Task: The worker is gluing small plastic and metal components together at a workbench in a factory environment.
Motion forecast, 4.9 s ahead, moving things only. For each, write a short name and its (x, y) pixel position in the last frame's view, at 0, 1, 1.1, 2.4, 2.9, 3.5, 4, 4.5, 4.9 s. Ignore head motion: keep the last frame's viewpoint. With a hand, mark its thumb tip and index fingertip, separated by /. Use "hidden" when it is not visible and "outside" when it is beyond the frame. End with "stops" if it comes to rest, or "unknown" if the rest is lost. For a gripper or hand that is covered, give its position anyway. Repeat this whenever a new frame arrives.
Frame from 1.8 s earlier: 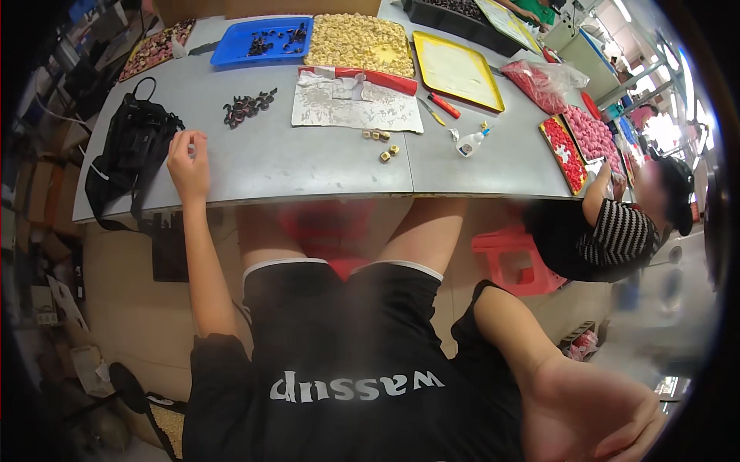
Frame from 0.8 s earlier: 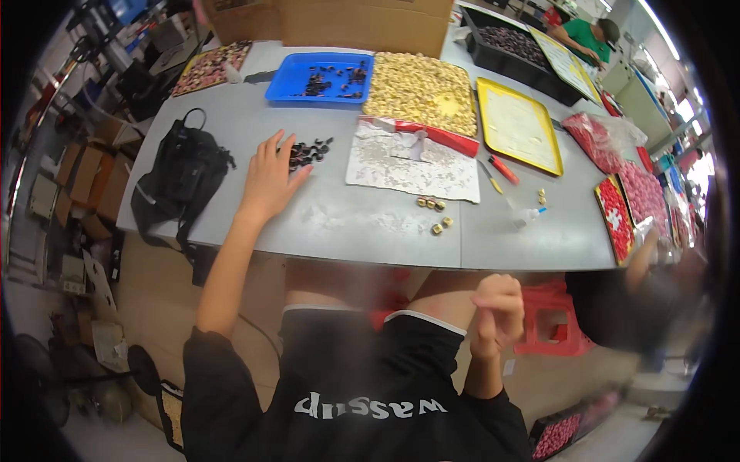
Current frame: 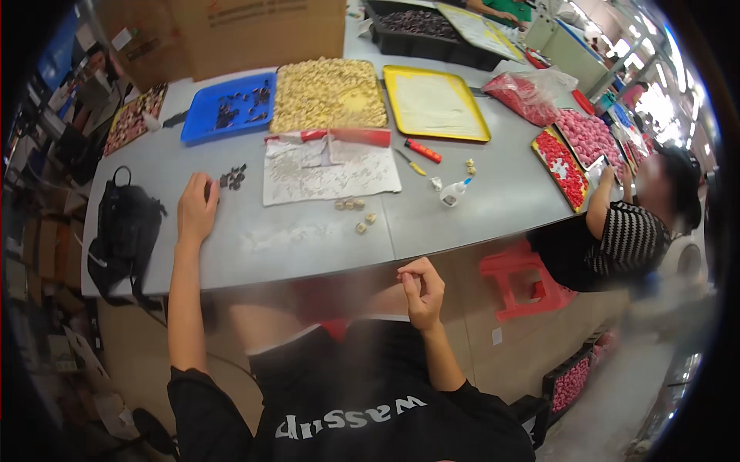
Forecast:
left hand: (215, 182)/(209, 186) (224, 177)/(218, 177) (224, 177)/(218, 177) (219, 182)/(213, 184) (219, 179)/(212, 184) (218, 176)/(213, 183) (222, 179)/(217, 184) (220, 179)/(214, 191) (201, 176)/(196, 192)
right hand: (408, 273)/(403, 272) (419, 266)/(415, 264) (419, 265)/(415, 263) (417, 272)/(413, 271) stops

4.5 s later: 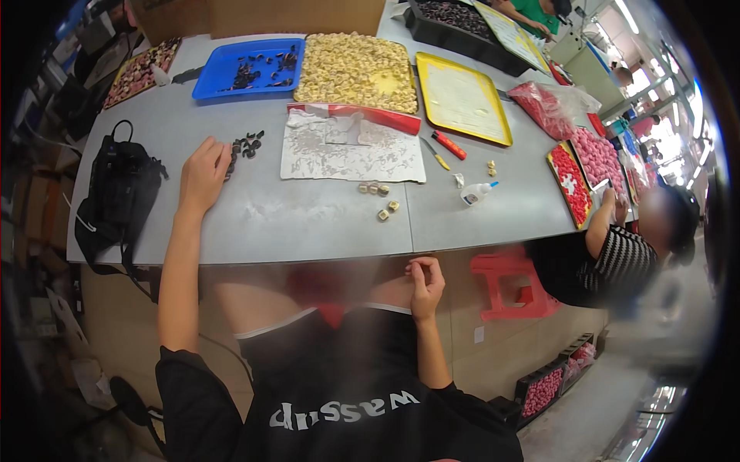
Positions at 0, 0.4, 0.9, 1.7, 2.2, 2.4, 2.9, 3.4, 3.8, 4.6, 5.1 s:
small cream and black plastic block: (383, 191) (383, 191) (383, 191) (384, 194) (402, 188) (402, 190) (385, 195) (384, 198) (384, 198) (384, 198) hidden
left hand: (228, 148)/(220, 160) (208, 142)/(201, 159) (350, 171)/(334, 171) (359, 190)/(357, 179) (364, 195)/(364, 184) (361, 197)/(362, 187) (362, 209)/(369, 197) (338, 182)/(343, 158) (317, 176)/(318, 154) (325, 174)/(325, 165) (320, 178)/(325, 169)
right hand: (414, 264)/(412, 263) (430, 271)/(427, 266) (410, 209)/(409, 195) (388, 210)/(394, 192) (403, 209)/(403, 185) (404, 212)/(403, 187) (389, 213)/(389, 196) (437, 187)/(435, 179) (348, 176)/(345, 165) (384, 166)/(379, 158) (359, 177)/(353, 169)

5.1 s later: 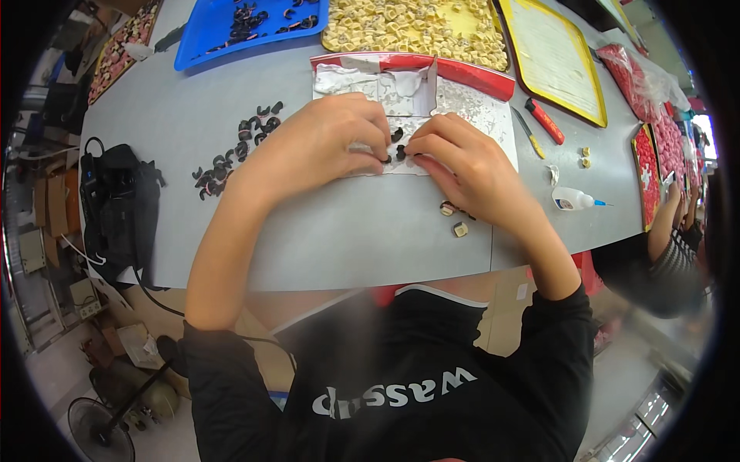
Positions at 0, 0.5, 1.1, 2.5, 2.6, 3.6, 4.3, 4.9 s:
handful of black curved plastic pieces: (394, 149) (398, 137) (393, 142) (378, 134) (379, 131) (418, 156) stops
left hand: (373, 166)/(380, 153) (376, 161)/(376, 151) (358, 140)/(362, 125) (368, 146)/(371, 128) (365, 146)/(368, 129) (359, 148)/(364, 130) (359, 151)/(365, 135) (362, 149)/(369, 133)
right hand: (428, 163)/(421, 153) (417, 163)/(412, 151) (414, 158)/(408, 146) (422, 151)/(404, 130) (419, 153)/(401, 133) (427, 154)/(417, 148) (447, 146)/(437, 135) (463, 140)/(454, 132)

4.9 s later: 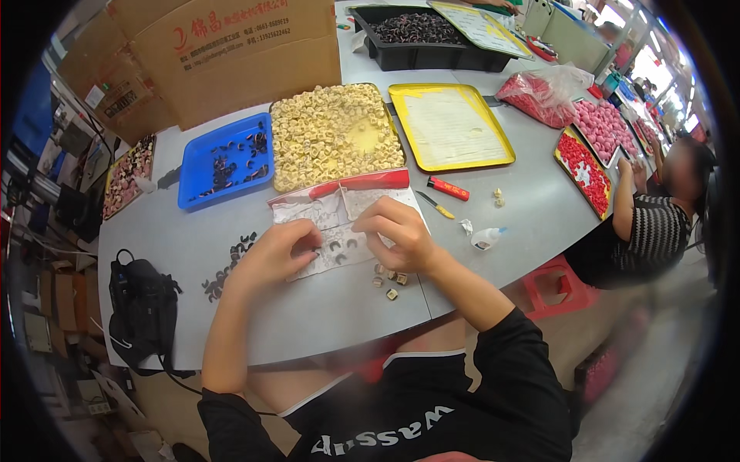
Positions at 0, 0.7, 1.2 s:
right hand: (373, 233)/(361, 230) (377, 224)/(368, 224) (385, 212)/(373, 211)

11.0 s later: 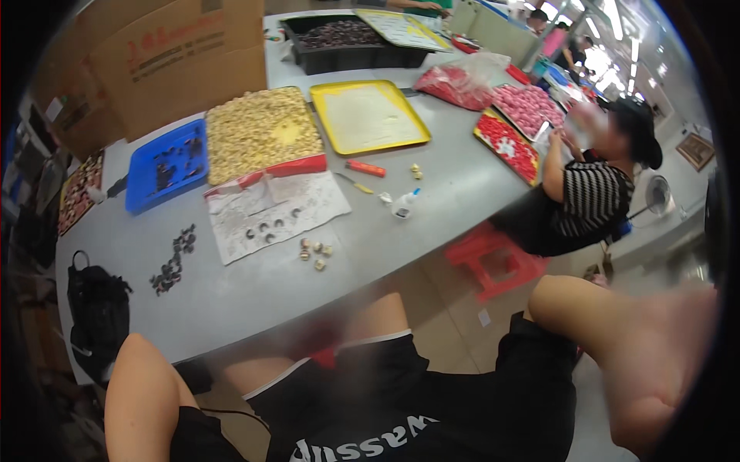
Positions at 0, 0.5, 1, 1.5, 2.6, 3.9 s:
white glue bottle with blue nozzle: (404, 204) (404, 204) (404, 204) (404, 204) (336, 142) (294, 186)
handful of black curved plastic pieces: (271, 228) (271, 228) (271, 228) (271, 228) (271, 228) (256, 232)

